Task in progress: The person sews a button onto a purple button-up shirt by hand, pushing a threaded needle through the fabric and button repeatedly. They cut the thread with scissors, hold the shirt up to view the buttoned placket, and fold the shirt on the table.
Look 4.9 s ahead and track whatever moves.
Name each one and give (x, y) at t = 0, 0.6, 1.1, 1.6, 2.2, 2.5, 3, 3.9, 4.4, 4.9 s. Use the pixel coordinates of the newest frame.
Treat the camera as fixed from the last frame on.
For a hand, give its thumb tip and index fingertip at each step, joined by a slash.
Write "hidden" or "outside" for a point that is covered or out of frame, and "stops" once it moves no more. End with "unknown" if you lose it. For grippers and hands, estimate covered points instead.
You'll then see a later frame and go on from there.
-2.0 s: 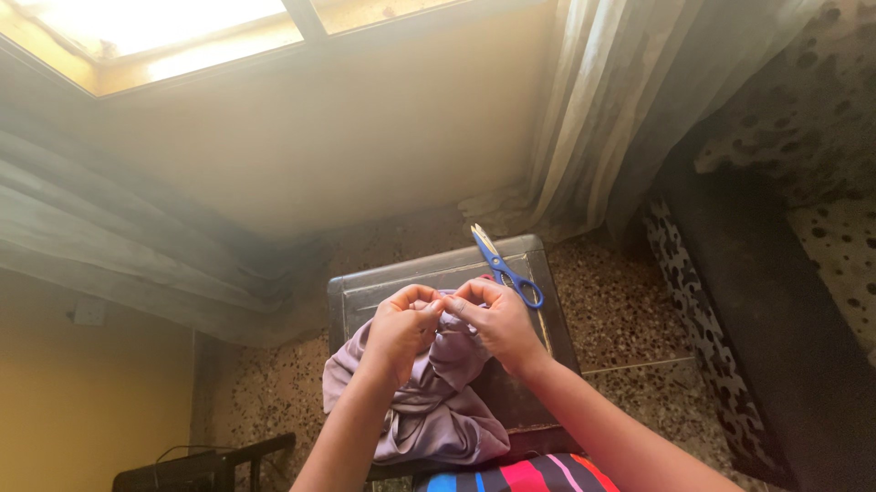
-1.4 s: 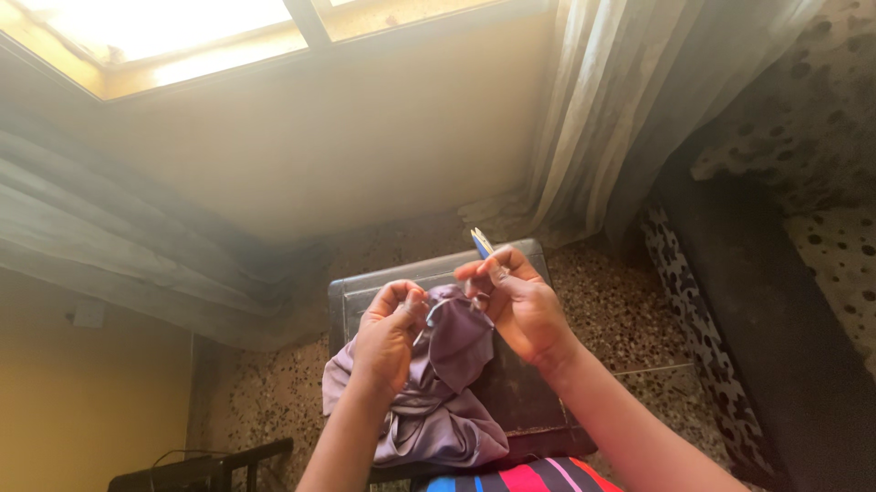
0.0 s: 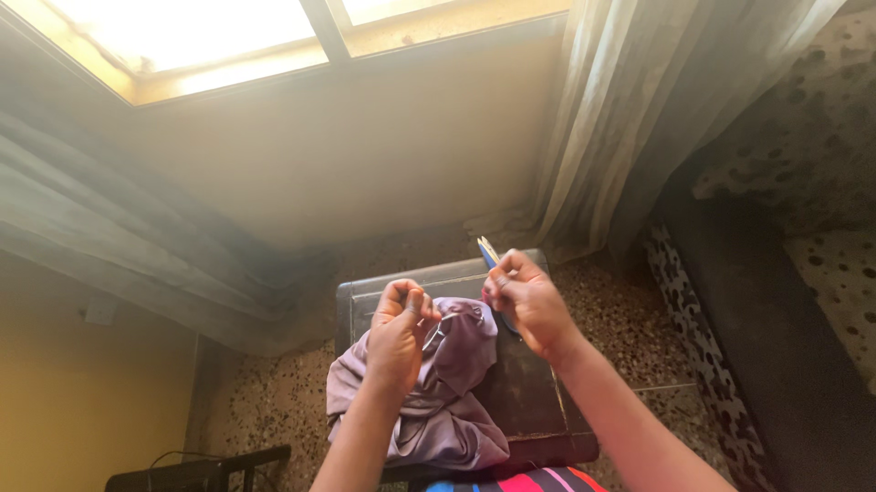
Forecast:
purple button-up shirt: (426, 390) (425, 388) (429, 387) (427, 383) (414, 377) stops
blue-handled scissors: (493, 262) (493, 262) (505, 278) (506, 278) (488, 294) (455, 305) (433, 298) (442, 278) (533, 288) (547, 286)
threaded sewing needle: hidden hidden (435, 267) (423, 257) (405, 245) (406, 235) (415, 249) (398, 227) (423, 245) hidden
left hand: (419, 292)/(416, 293) (450, 270)/(452, 271) (422, 268)/(424, 271) (410, 260)/(410, 263) (387, 239)/(385, 241) (384, 229)/(383, 233) (396, 240)/(396, 241) (375, 216)/(377, 219) (407, 256)/(411, 253) (500, 287)/(511, 283)
right hand: (494, 269)/(498, 278) (479, 244)/(474, 246) (514, 319)/(531, 304) (514, 318)/(534, 300) (510, 369)/(542, 323) (479, 373)/(513, 314) (461, 359)/(485, 298) (468, 330)/(503, 312) (536, 313)/(564, 322) (548, 313)/(575, 330)

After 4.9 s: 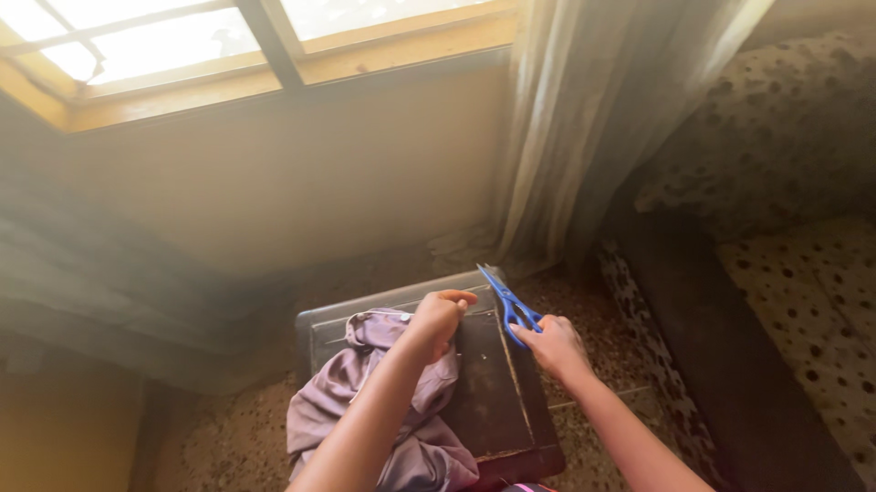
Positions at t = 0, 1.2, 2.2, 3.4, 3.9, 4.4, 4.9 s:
purple button-up shirt: (383, 407) (388, 406) (336, 440) outside outside outside outside
blue-handled scissors: (509, 302) (478, 342) stops
left hand: (465, 305)/(476, 301) (381, 348)/(380, 346) (418, 383)/(414, 352) (350, 303)/(339, 301) (356, 318)/(358, 315) (361, 319)/(362, 326) (343, 308)/(350, 320)
right hand: (513, 328)/(539, 343) (445, 354)/(449, 339) (402, 348)/(409, 340) (398, 308)/(404, 306) (395, 312)/(395, 315) (385, 318)/(392, 321) (386, 302)/(388, 312)

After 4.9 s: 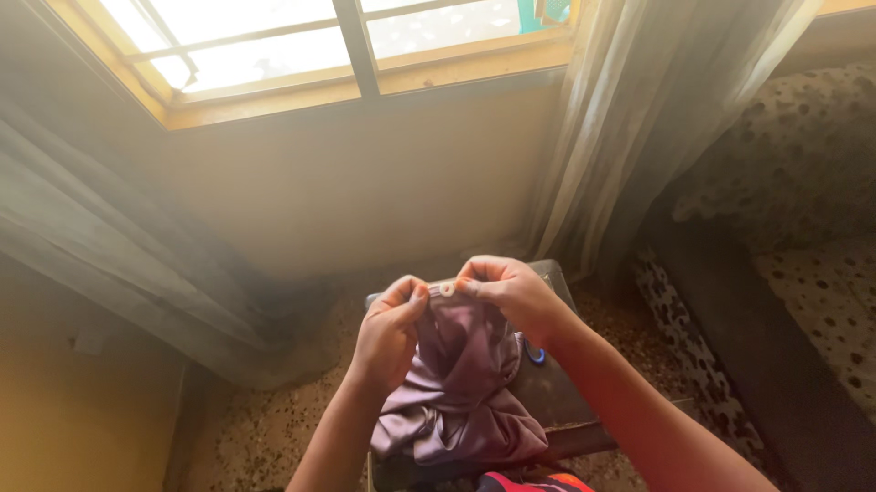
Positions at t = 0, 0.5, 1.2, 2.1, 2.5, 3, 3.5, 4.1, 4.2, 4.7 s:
purple button-up shirt: (456, 385) (457, 388) (442, 372) (463, 396) (460, 397) (464, 395) (456, 394) (443, 394) stops
blue-handled scissors: (534, 350) (534, 350) (534, 350) (534, 350) (534, 350) (526, 318) (553, 317) (496, 355) (491, 358) (484, 354)
left hand: (421, 283)/(427, 295) (431, 300)/(425, 298) (410, 333)/(428, 325) (442, 328)/(448, 331) (449, 322)/(454, 322) (412, 330)/(421, 329) (409, 340)/(411, 337) (383, 304)/(396, 302) (386, 303)/(398, 301) (390, 304)/(403, 301)
right hand: (459, 280)/(459, 290) (485, 316)/(480, 309) (442, 407)/(432, 394) (480, 303)/(481, 301) (479, 299)/(477, 298) (522, 352)/(553, 337) (557, 323)/(555, 335) (554, 393)/(512, 404) (546, 400)/(508, 410) (539, 395)/(502, 409)

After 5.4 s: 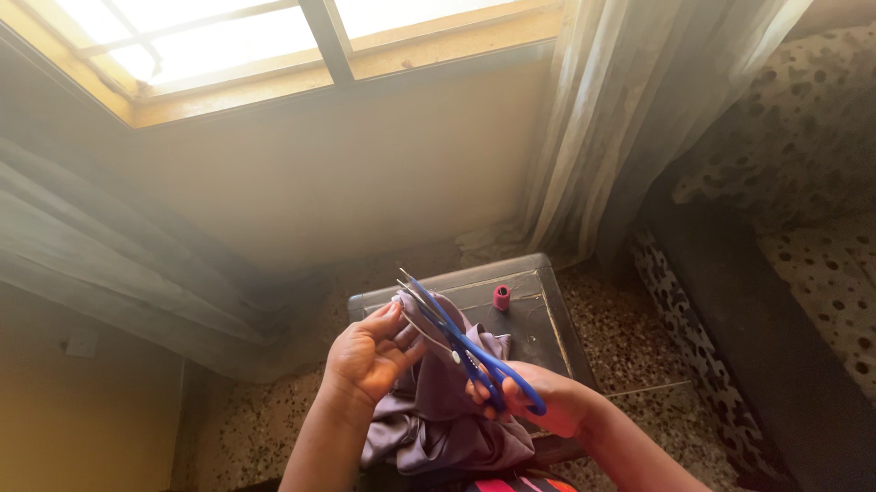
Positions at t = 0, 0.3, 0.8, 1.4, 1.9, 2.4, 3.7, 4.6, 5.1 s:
blue-handled scissors: (464, 343) (467, 340) (469, 355) (468, 358) (467, 362) (483, 354) (550, 308) (527, 323) (531, 326)
left hand: (393, 311)/(402, 297) (386, 309)/(396, 298) (402, 313)/(397, 304) (408, 309)/(405, 303) (402, 309)/(407, 278) (423, 310)/(428, 309) (383, 315)/(381, 289) (412, 318)/(412, 291) (409, 304)/(404, 290)
right hand: (512, 380)/(481, 394) (480, 386)/(489, 400) (496, 388)/(491, 412) (495, 405)/(488, 408) (488, 413)/(482, 410) (545, 399)/(507, 414) (543, 344)/(564, 347) (531, 367)/(559, 349) (535, 367)/(560, 349)

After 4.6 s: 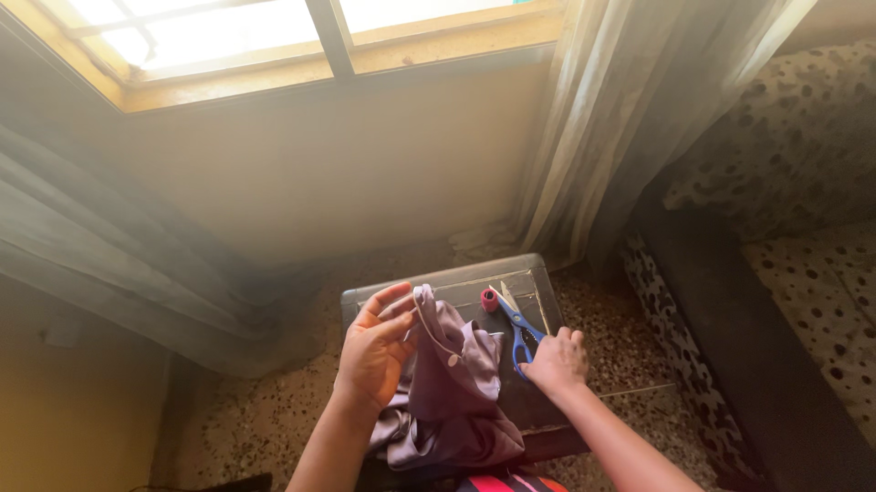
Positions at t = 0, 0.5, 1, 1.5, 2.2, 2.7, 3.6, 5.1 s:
purple button-up shirt: (446, 390) (444, 388) (438, 391) (439, 392) (439, 395) (439, 389) (423, 368) (430, 392)
blue-handled scissors: (519, 323) (523, 324) (518, 376) stops
left hand: (406, 314)/(406, 287) (403, 300)/(398, 286) (426, 305)/(417, 277) (425, 312)/(420, 287) (417, 310)/(392, 307) (414, 305)/(393, 298) (305, 297)/(299, 290) (426, 318)/(428, 315)
right hand: (520, 367)/(548, 349) (525, 367)/(549, 350) (443, 312)/(440, 306) (444, 296)/(444, 299) (446, 290)/(439, 294) (436, 311)/(439, 310) (504, 306)/(499, 296) (454, 304)/(446, 299)

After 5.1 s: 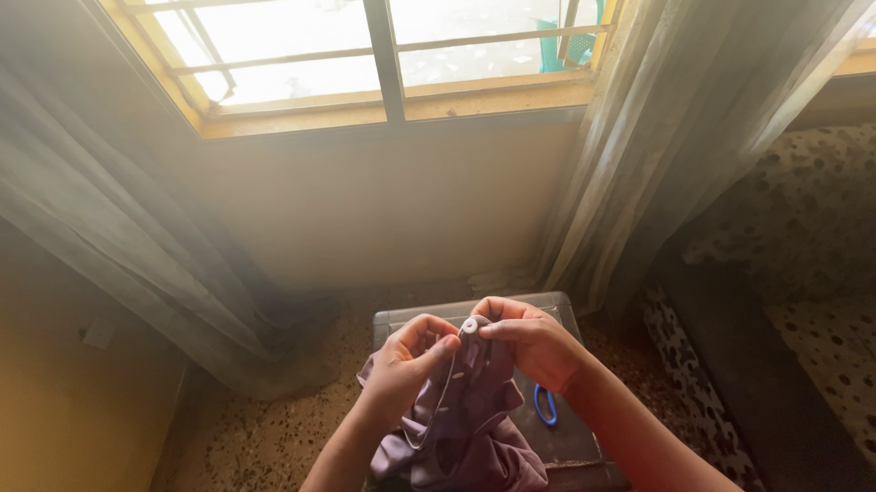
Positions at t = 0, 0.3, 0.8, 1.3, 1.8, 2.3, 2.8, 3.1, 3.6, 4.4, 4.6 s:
left hand: (455, 341)/(457, 339) (459, 338)/(450, 331) (458, 333)/(447, 331) (445, 322)/(452, 320) (439, 322)/(442, 326) (442, 323)/(444, 326) (446, 325)/(454, 336) (466, 339)/(459, 340) (466, 332)/(449, 332) (456, 360)/(449, 356) (457, 357)/(449, 362)
right hand: (485, 328)/(477, 323) (487, 321)/(483, 323) (477, 313)/(480, 318) (475, 322)/(472, 328) (468, 322)/(466, 331) (467, 327)/(475, 323) (483, 326)/(479, 333) (477, 329)/(475, 333) (478, 339)/(485, 337) (491, 366)/(490, 355) (481, 363)/(484, 347)

